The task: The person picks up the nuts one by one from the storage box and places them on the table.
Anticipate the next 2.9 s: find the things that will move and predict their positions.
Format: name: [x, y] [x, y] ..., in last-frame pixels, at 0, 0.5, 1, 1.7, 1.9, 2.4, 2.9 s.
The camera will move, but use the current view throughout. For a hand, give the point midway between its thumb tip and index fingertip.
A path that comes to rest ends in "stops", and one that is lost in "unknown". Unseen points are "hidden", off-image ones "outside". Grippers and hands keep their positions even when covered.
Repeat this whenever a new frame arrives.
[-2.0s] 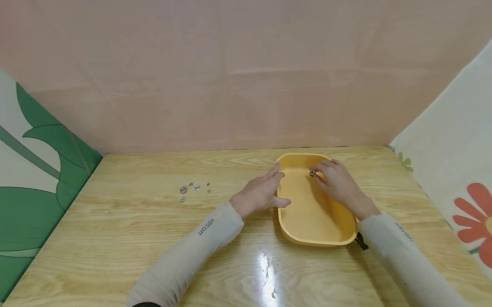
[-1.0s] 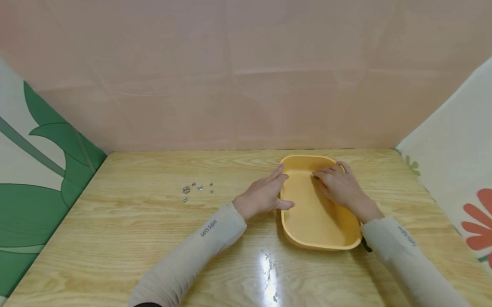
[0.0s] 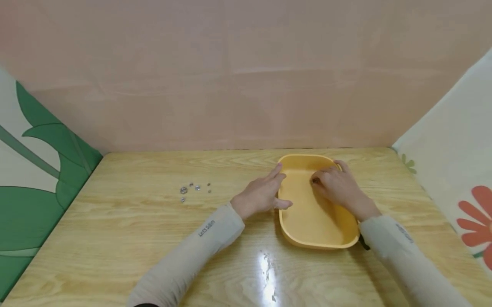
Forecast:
silver hex nut: [315, 181] [313, 180] [321, 184] [344, 189] [350, 192] [371, 202] [380, 217]
right hand: [323, 183] [322, 181] [327, 187] [351, 193] [357, 196] [377, 206] [386, 221]

